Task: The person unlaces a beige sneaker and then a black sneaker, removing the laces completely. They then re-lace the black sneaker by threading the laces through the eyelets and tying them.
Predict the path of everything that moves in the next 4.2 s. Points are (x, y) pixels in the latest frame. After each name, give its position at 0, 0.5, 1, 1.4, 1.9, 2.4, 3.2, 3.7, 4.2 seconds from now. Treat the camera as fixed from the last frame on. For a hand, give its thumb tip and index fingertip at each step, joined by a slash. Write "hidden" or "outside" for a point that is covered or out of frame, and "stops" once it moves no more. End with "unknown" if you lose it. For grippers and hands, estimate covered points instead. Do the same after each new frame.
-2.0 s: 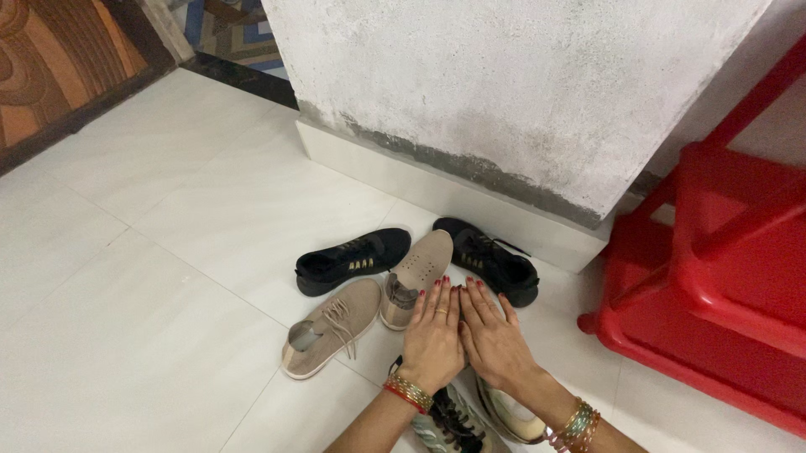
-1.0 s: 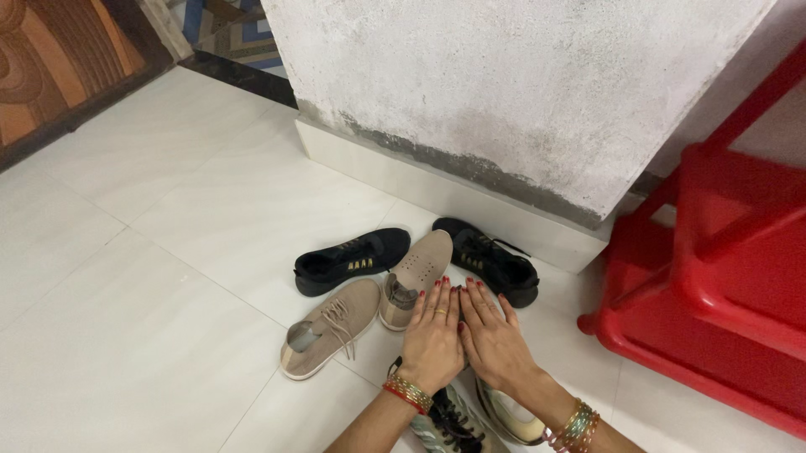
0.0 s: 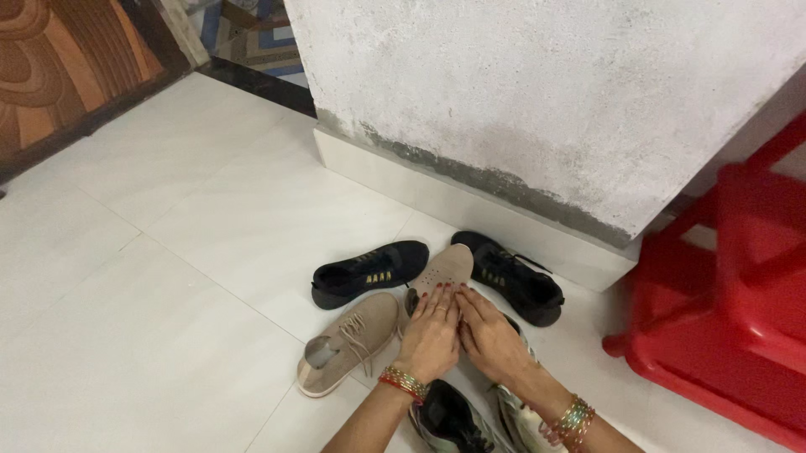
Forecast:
beige sneaker: (443, 274) (439, 287) (440, 290) (440, 293) (427, 307) (434, 304) (364, 367) (345, 364) (345, 364)
beige sneaker: (349, 344) (349, 344) (349, 344) (349, 344) (349, 344) (346, 342) (333, 324) (442, 306) (455, 329)
beige shoelace: hidden hidden hidden (449, 309) (428, 295) (428, 314) (378, 360) (488, 337) (447, 315)
beige shoelace: (356, 337) (356, 337) (356, 337) (356, 337) (356, 337) (351, 321) (342, 291) (445, 292) hidden
green, white and black sneaker: (521, 405) (521, 405) (521, 405) (521, 405) (521, 405) (521, 405) (521, 405) (520, 373) (578, 391)
left hand: (454, 331)/(453, 295) (410, 331)/(417, 308) (412, 334)/(416, 316) (427, 333)/(424, 315) (422, 295)/(432, 278) (392, 326)/(388, 303) (347, 336)/(353, 328) (455, 333)/(456, 331) (428, 286)/(439, 295)
right hand: (464, 325)/(460, 293) (435, 321)/(431, 320) (433, 322)/(432, 318) (470, 304)/(466, 296) (441, 306)/(438, 277) (454, 313)/(448, 299) (399, 364)/(390, 354) (508, 335)/(498, 334) (467, 321)/(457, 299)

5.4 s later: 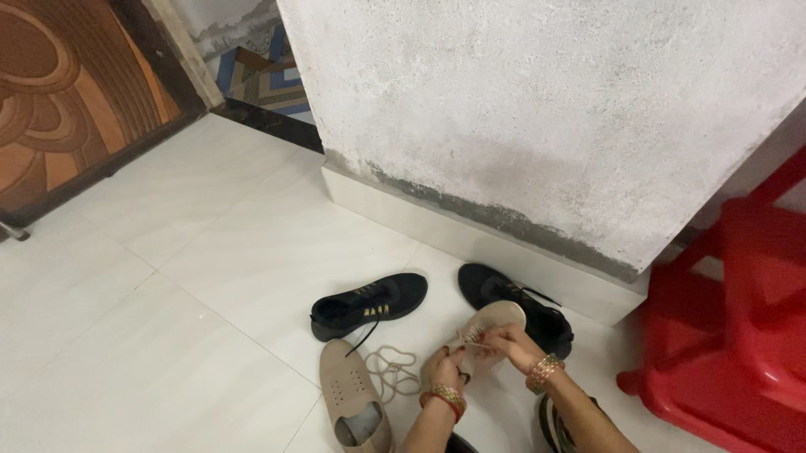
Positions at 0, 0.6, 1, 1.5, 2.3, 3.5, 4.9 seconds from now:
left hand: (462, 351)/(463, 343) (454, 333)/(453, 329) (464, 329)/(466, 328) (459, 340)/(464, 340) (450, 325)/(456, 322) (464, 334)/(455, 330) (464, 330)/(461, 324)
right hand: (485, 338)/(481, 348) (492, 344)/(490, 334) (489, 340)/(493, 334) (485, 352)/(488, 347) (520, 336)/(503, 324) (491, 352)/(485, 354) (489, 347)/(494, 339)

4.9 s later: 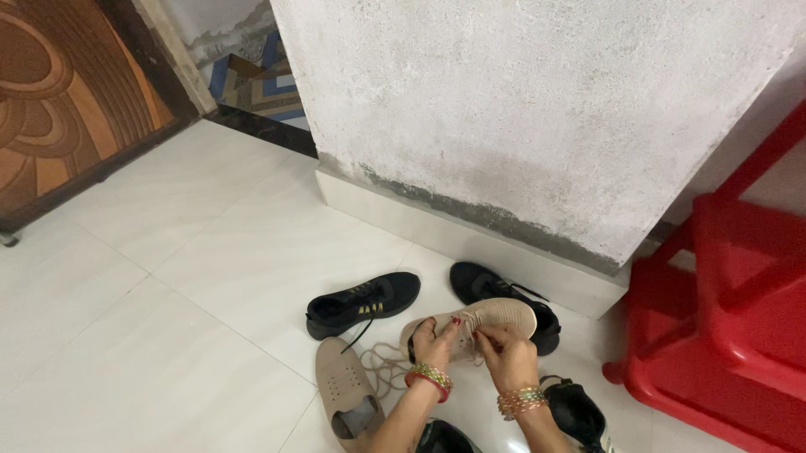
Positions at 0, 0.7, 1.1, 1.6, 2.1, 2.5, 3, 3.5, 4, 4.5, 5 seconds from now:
beige sneaker: (469, 331) (468, 336) (467, 332) (462, 333) (450, 330) (446, 326) (457, 324) (467, 331) (468, 328) (442, 325) (467, 329)
beige shoelace: (471, 330) (469, 336) (468, 334) (467, 332) (460, 328) (454, 327) (461, 346) (469, 335) (471, 324) (452, 329) (465, 335)
left hand: (455, 321)/(452, 316) (456, 324)/(451, 320) (453, 317)/(446, 316) (447, 319)/(437, 313) (435, 315)/(422, 309) (429, 312)/(415, 308) (438, 313)/(428, 312) (456, 322)/(450, 322) (445, 313)/(436, 309) (426, 314)/(418, 310) (453, 318)/(445, 313)
right hand: (478, 335)/(483, 328) (489, 337)/(480, 342) (488, 332)/(480, 337) (499, 329)/(494, 334) (507, 330)/(488, 330) (508, 340)/(492, 334) (470, 357)/(468, 351) (483, 332)/(486, 327) (508, 330)/(500, 345) (499, 343)/(486, 355) (478, 332)/(485, 321)

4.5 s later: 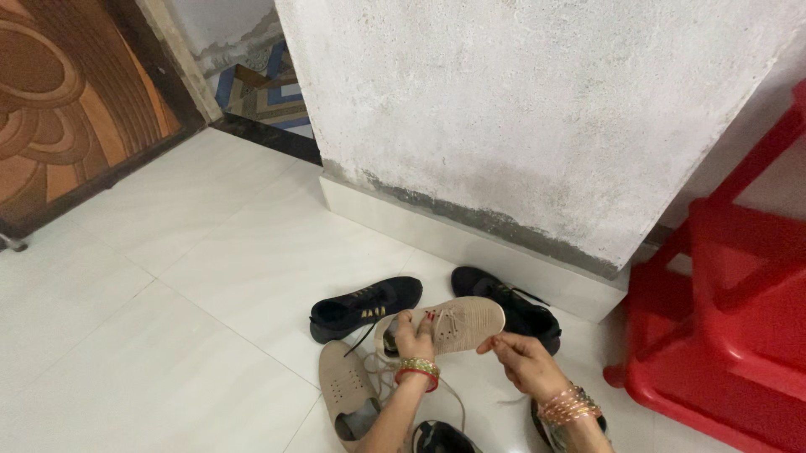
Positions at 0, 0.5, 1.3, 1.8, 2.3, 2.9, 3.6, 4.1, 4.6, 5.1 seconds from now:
beige sneaker: (442, 328) (467, 332) (450, 337) (445, 337) (443, 331) (458, 334) (430, 337) (441, 335) stops
beige shoelace: (452, 331) (465, 337) (455, 339) (468, 345) (453, 336) (474, 336) (463, 338) (460, 332) stops
left hand: (427, 317)/(418, 313) (452, 321)/(445, 316) (433, 326)/(416, 316) (436, 323)/(416, 314) (435, 319)/(418, 312) (455, 326)/(435, 313) (422, 325)/(397, 317) (436, 324)/(413, 317) (436, 321)/(419, 316) (441, 320)/(422, 318)
right hand: (498, 344)/(486, 356) (477, 333)/(484, 323) (522, 326)/(506, 330) (523, 324)/(503, 311) (491, 332)/(491, 321) (479, 332)/(483, 328) (557, 316)/(551, 319) (467, 347)/(484, 331) (468, 345)/(473, 348) (465, 356)/(469, 358)

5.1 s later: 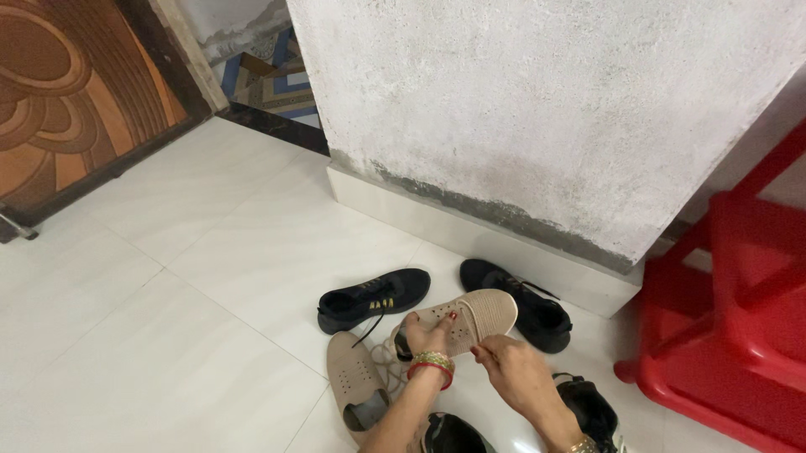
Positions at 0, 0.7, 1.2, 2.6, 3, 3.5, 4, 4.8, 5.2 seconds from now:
beige sneaker: (453, 326) (466, 323) (469, 325) (425, 329) (417, 334) (411, 335) (405, 340) stops
black sneaker with gold stripes: (519, 303) (519, 303) (519, 303) (519, 303) (519, 303) (517, 296) (487, 327) (493, 323) (494, 314)
beige shoelace: (471, 325) (480, 335) (484, 352) (509, 373) (477, 402) (476, 412) stops
black shoelace: (520, 284) (520, 284) (520, 284) (520, 284) (520, 284) (520, 284) (495, 329) (499, 331) (502, 330)
left hand: (451, 313)/(431, 311) (469, 318)/(446, 308) (465, 314)/(443, 305) (425, 317)/(397, 313) (425, 323)/(403, 314) (424, 327)/(406, 309) (482, 350)/(479, 351) (452, 327)/(467, 337) (451, 320)/(471, 329)
right hand: (477, 351)/(480, 354) (482, 330)/(493, 322) (497, 336)/(489, 340) (544, 334)/(539, 317) (469, 375)/(470, 368) (546, 345)/(539, 321) (517, 341)/(512, 331) (492, 343)/(492, 342) (506, 334)/(500, 334)

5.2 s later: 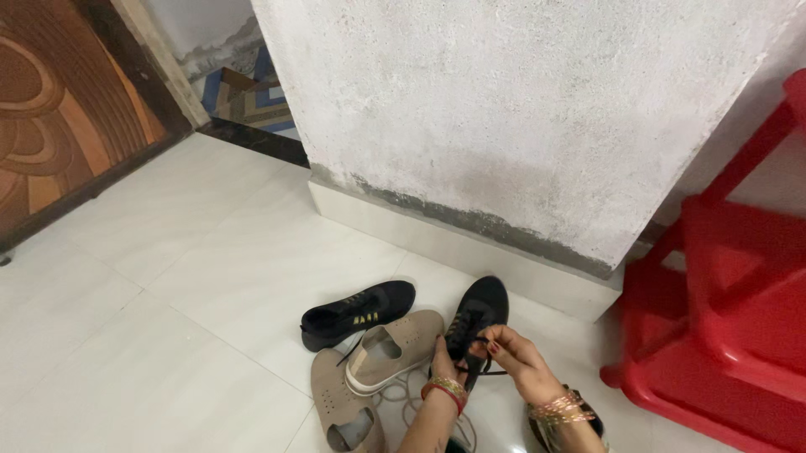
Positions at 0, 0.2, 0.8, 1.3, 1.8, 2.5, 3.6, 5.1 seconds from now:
black sneaker with gold stripes: (476, 325) (480, 316) (509, 315) (494, 298) (466, 273) (507, 304) (509, 314) (507, 312)
black shoelace: (482, 344) (489, 368) (501, 353) (467, 375) (438, 393) (491, 332) (485, 351) (481, 350)
left hand: (438, 330)/(459, 338) (438, 326)/(453, 332) (458, 326)/(471, 332) (435, 303)/(433, 319) (428, 295)/(425, 292) (453, 311)/(455, 315) (449, 307)/(458, 308) (451, 314)/(461, 312)
right hand: (491, 344)/(485, 344) (510, 360)/(506, 378) (486, 344)/(492, 341) (462, 433)/(460, 421) outside (492, 331)/(494, 323) (492, 342)/(495, 336) (473, 330)/(485, 324)

